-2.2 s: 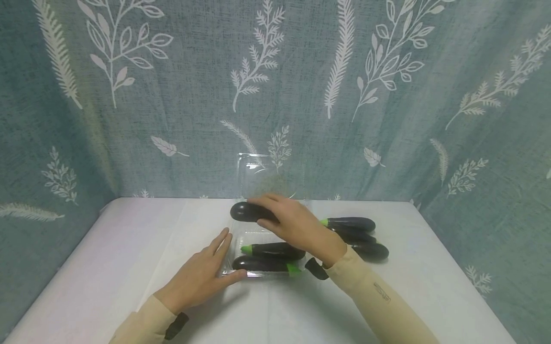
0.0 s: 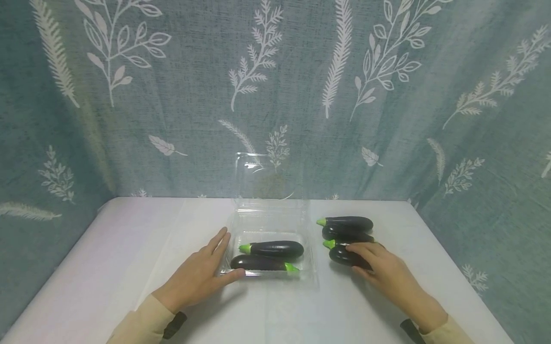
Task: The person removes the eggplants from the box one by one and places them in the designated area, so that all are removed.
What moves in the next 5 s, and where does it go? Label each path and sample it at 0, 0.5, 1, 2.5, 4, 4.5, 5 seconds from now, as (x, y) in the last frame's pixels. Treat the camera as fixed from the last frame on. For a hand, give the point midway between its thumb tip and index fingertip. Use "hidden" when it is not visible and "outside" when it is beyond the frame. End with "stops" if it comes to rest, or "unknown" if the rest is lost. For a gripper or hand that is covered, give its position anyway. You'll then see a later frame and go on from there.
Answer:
right hand: (343, 256) (345, 260) (345, 258) (311, 233) (272, 250) (271, 250) (274, 242)

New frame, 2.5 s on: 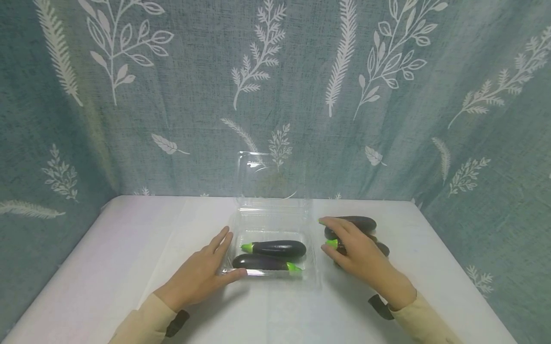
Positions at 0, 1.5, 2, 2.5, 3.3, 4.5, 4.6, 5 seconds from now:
dark purple eggplant: (276, 248) (276, 248) (275, 248) (278, 240) (301, 230) (364, 258) (367, 261) (368, 275)
right hand: (314, 233) (274, 249) (274, 249) (276, 242) (302, 235) (364, 261) (366, 264) (370, 278)

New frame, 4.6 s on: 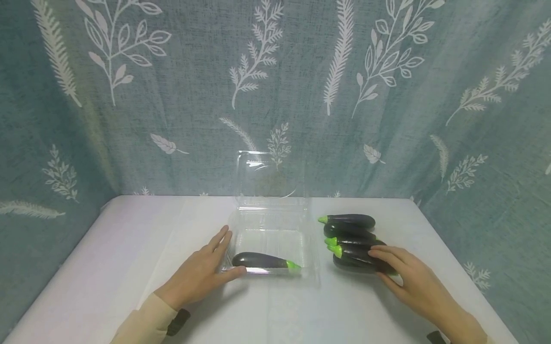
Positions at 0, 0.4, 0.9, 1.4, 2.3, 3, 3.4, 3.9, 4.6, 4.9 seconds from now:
dark purple eggplant: (365, 258) (367, 272) stops
right hand: (364, 261) (368, 275) (367, 277) (364, 277) (340, 231) (267, 237) (251, 243) (247, 255) (246, 254) (248, 246)

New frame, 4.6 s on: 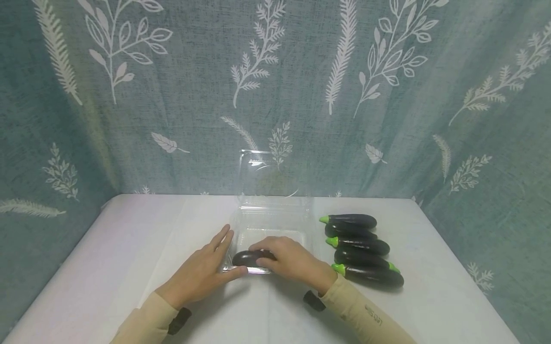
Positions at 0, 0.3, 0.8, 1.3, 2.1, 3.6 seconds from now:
dark purple eggplant: (264, 258) (265, 252) (274, 229) (305, 224) (373, 252) (378, 296)
right hand: (247, 254) (249, 246) (261, 229) (292, 226) (356, 252) (367, 271)

